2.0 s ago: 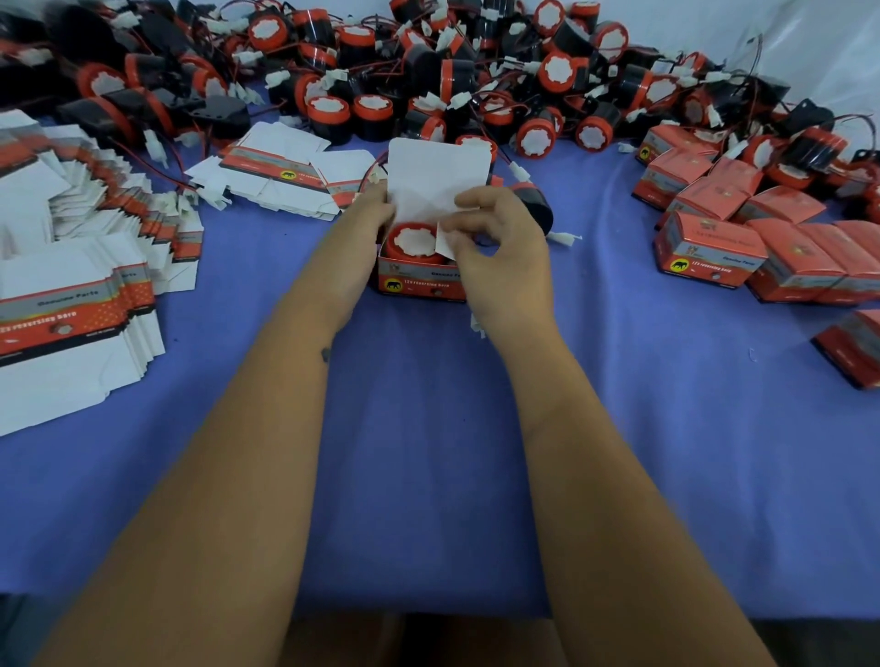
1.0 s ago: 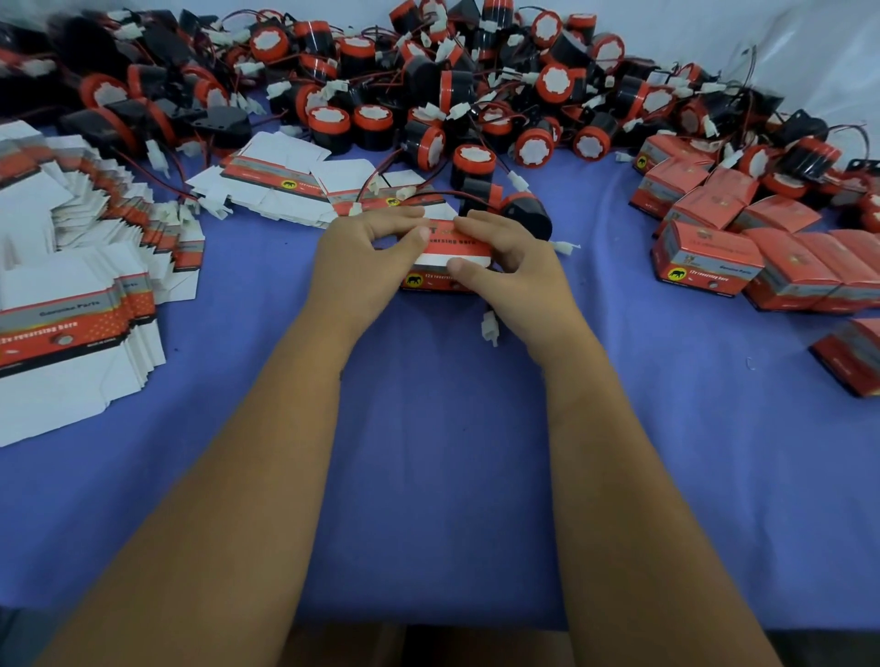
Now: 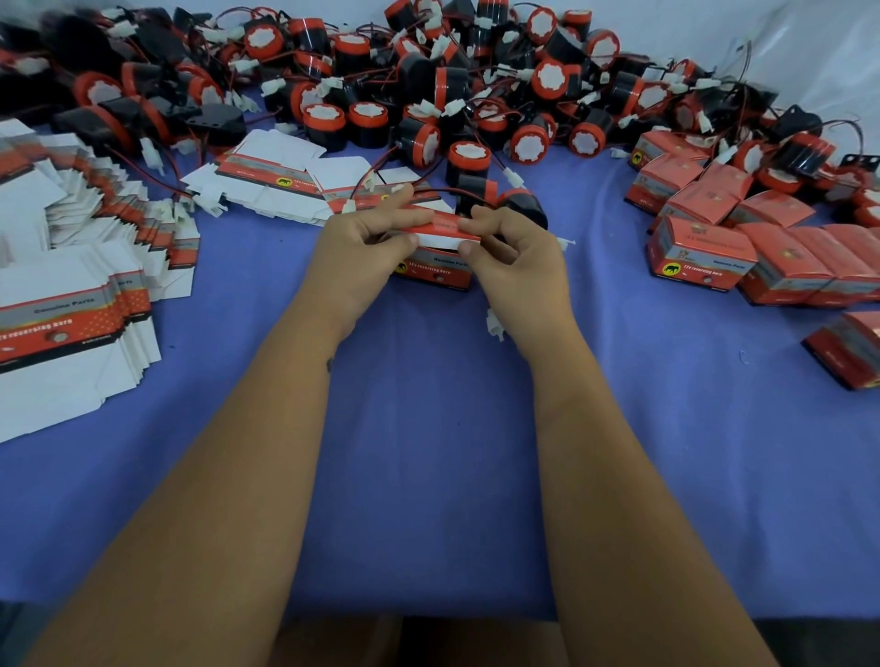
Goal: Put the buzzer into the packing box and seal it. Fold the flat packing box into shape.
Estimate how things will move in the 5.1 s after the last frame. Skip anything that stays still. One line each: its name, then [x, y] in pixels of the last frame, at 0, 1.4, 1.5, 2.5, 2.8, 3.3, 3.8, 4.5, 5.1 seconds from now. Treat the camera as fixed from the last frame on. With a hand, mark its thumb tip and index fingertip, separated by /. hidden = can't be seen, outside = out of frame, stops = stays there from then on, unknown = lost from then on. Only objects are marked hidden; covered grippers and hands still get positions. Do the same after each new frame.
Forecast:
red cardboard packing box: [437, 252] [431, 238] [431, 247] [646, 254] stops
red cardboard packing box: [357, 188] [357, 188] [357, 188] [382, 199] [380, 204] [402, 222] [395, 248] [414, 226] [392, 207]
black and red wired buzzer: [476, 193] [476, 193] [476, 193] [476, 193] [487, 185] [480, 227] [472, 274] hidden hidden
left hand: [413, 240]/[433, 202] [368, 229]/[401, 207] [357, 224]/[393, 211] [406, 259]/[381, 208] [379, 253]/[344, 183] [396, 239]/[409, 233] [364, 220]/[387, 203] [381, 192]/[411, 171] [342, 176]/[372, 163]
right hand: [465, 248]/[458, 228] [445, 274]/[474, 202] [434, 277]/[467, 211] [471, 240]/[455, 233] [442, 258]/[458, 202] [458, 224]/[441, 223] [429, 278]/[432, 259] [442, 201]/[435, 206] [407, 245]/[435, 172]

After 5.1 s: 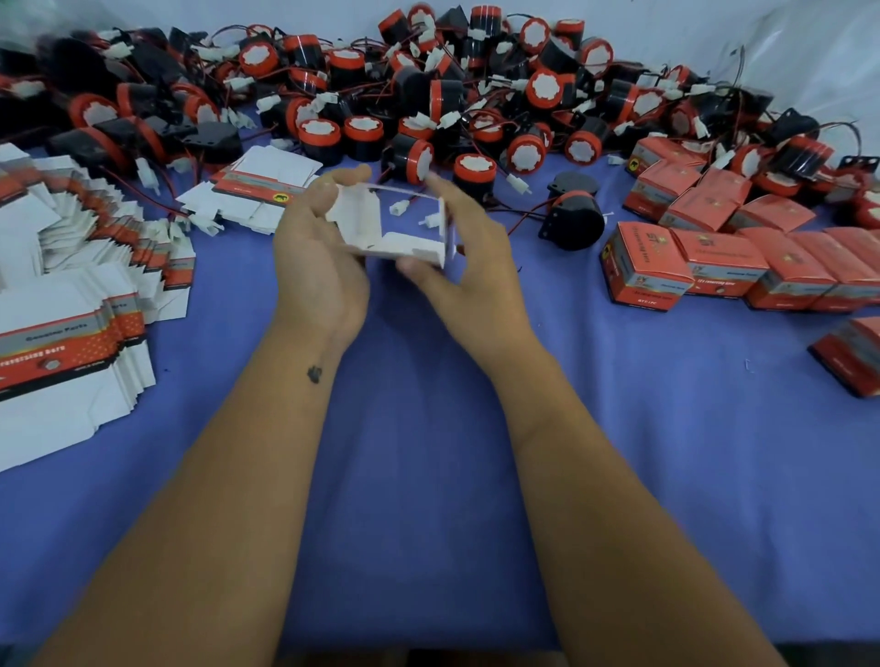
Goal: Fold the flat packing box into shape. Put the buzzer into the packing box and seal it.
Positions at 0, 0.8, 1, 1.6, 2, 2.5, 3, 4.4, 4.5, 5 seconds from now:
red cardboard packing box: [388, 226] [441, 236] [434, 239] [442, 244] [438, 250] [438, 259] [427, 235] [364, 185] [363, 179] [369, 173]
black and red wired buzzer: hidden hidden hidden hidden hidden hidden hidden [471, 256] [463, 258] [511, 197]
left hand: [337, 193]/[367, 179] [426, 208]/[414, 182] [427, 214]/[394, 189] [402, 220]/[414, 182] [400, 215]/[405, 175] [423, 238]/[414, 208] [387, 196]/[397, 171] [371, 190]/[337, 190] [373, 188]/[346, 190] [386, 189]/[347, 185]
right hand: [404, 260]/[431, 186] [469, 202]/[480, 167] [461, 215]/[463, 178] [502, 196]/[451, 187] [464, 228]/[454, 188] [455, 245]/[456, 209] [451, 226]/[439, 210] [488, 256]/[490, 211] [467, 270]/[470, 217] [484, 207]/[533, 166]

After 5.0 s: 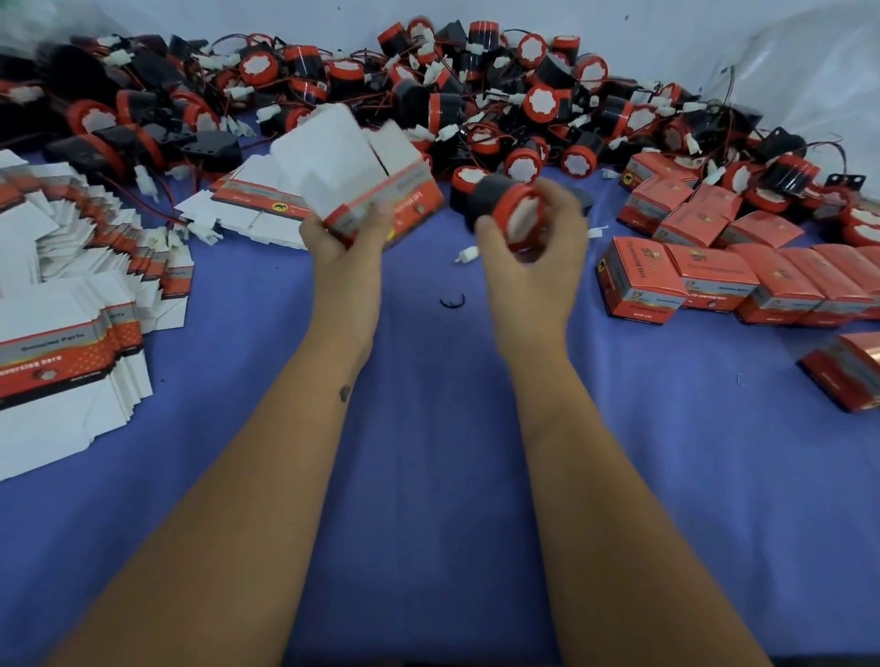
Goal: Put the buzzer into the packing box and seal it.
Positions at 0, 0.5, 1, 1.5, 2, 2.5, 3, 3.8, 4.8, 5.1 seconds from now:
red cardboard packing box: [369, 186] [416, 227] [420, 239] [436, 260] [428, 267] [429, 269] [426, 270] stops
black and red wired buzzer: [509, 212] [455, 224] [440, 244] [413, 255] [407, 260] [407, 261] [403, 258] [404, 256] [407, 261] hidden
left hand: [385, 202]/[347, 197] [443, 273]/[408, 217] [441, 291]/[417, 218] [434, 276]/[420, 228] [420, 248]/[404, 210] [417, 257]/[407, 216] [420, 252]/[402, 211] [409, 252]/[403, 213] [391, 241]/[420, 214] [395, 253]/[399, 212]
right hand: [482, 222]/[531, 182] [438, 249]/[470, 185] [426, 269]/[443, 233] [497, 234]/[506, 274] [544, 203]/[468, 191] [454, 246]/[456, 204] [465, 255]/[441, 250] [460, 251]/[457, 212] [455, 260]/[452, 225] [457, 266]/[450, 218]

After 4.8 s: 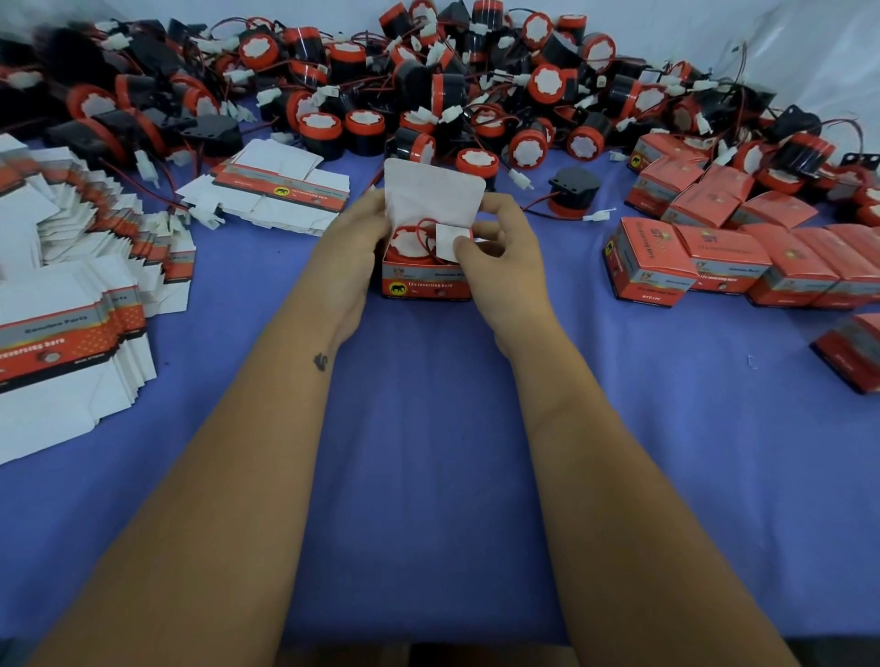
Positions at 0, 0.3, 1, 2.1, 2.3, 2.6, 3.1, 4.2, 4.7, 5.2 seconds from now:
red cardboard packing box: [428, 256] [428, 258] [409, 259] [431, 256] [430, 255] [433, 253] [447, 252] [431, 249] [576, 224] [635, 224]
left hand: [394, 223]/[424, 195] [399, 235]/[403, 194] [363, 236]/[386, 211] [418, 230]/[423, 205] [419, 230]/[425, 204] [411, 244]/[423, 228] [437, 263]/[441, 243] [380, 266]/[398, 226] [495, 235]/[520, 259] [619, 242]/[604, 213]
right hand: [460, 242]/[456, 206] [461, 248]/[454, 198] [437, 240]/[427, 232] [454, 240]/[452, 215] [454, 234]/[452, 214] [455, 242]/[456, 232] [480, 223]/[453, 226] [471, 263]/[459, 247] [500, 268]/[510, 226] [612, 270]/[608, 246]

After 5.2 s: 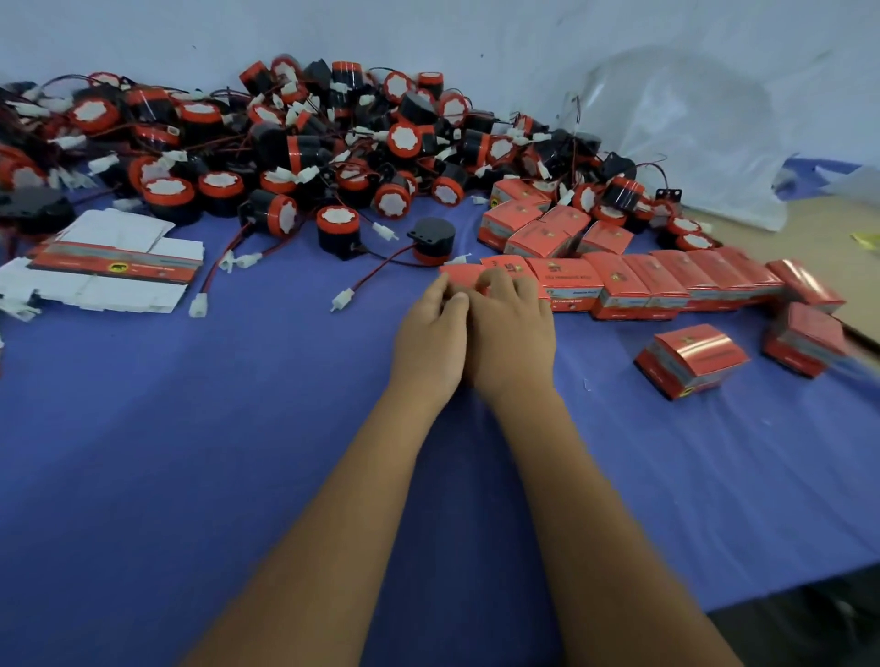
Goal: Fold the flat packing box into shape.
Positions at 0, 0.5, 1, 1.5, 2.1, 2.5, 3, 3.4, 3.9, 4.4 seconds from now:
red cardboard packing box: [463, 279] [526, 265] [522, 278] stops
red cardboard packing box: [116, 263] [116, 263] [174, 275] [262, 332] [287, 305] [235, 282] [293, 266] [280, 264] [306, 293] [302, 297]
left hand: [458, 294]/[448, 265] [384, 304]/[411, 289] [249, 312]/[227, 286] [217, 312]/[239, 292] [277, 307]/[261, 245] [165, 268]/[196, 251] [208, 274]/[234, 246] [216, 251]/[185, 200] [231, 263]/[263, 254] [248, 265]/[250, 237]
right hand: [462, 316]/[458, 293] [524, 290]/[532, 268] [279, 316]/[288, 298] [249, 378]/[278, 298] [327, 270]/[344, 307] [335, 313]/[310, 220] [296, 267]/[328, 221] [273, 276]/[297, 226] [315, 269]/[308, 257] [317, 284]/[308, 267]

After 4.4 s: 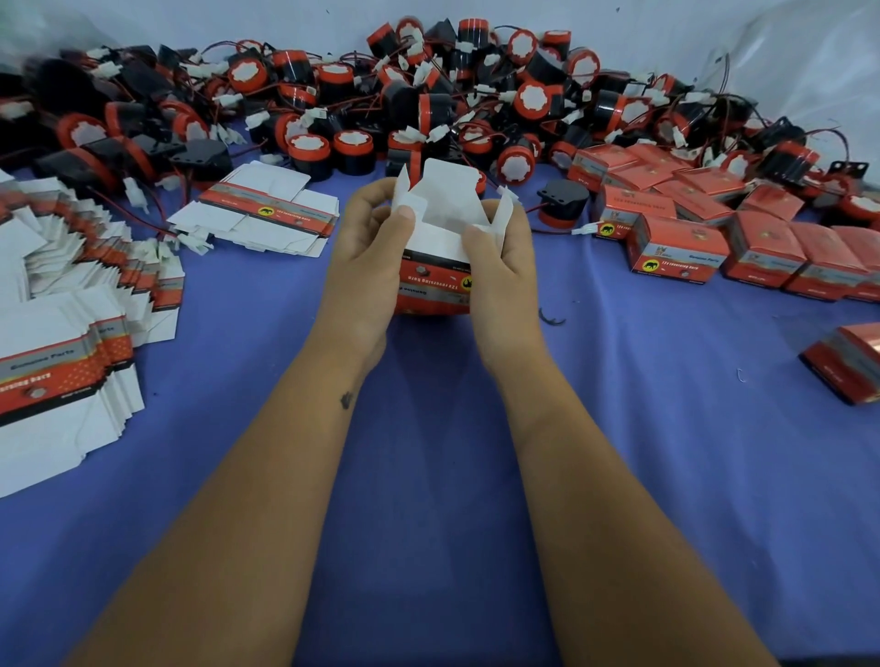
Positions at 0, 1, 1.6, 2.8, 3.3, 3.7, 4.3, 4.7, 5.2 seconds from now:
red cardboard packing box: [443, 250] [429, 237] [431, 268] [439, 271] [437, 282] [434, 284] [440, 261] [448, 267] [378, 209]
left hand: [406, 210]/[410, 183] [393, 202]/[396, 160] [399, 232]/[422, 203] [401, 234]/[416, 184] [412, 250]/[415, 217] [417, 257]/[419, 217] [389, 197]/[402, 181] [424, 212]/[463, 229] [388, 220]/[340, 206]
right hand: [467, 235]/[463, 216] [459, 214]/[465, 168] [448, 243]/[442, 226] [451, 245]/[446, 208] [448, 252]/[443, 237] [445, 264]/[449, 230] [486, 203]/[449, 231] [474, 250]/[462, 219] [558, 230]/[556, 191]

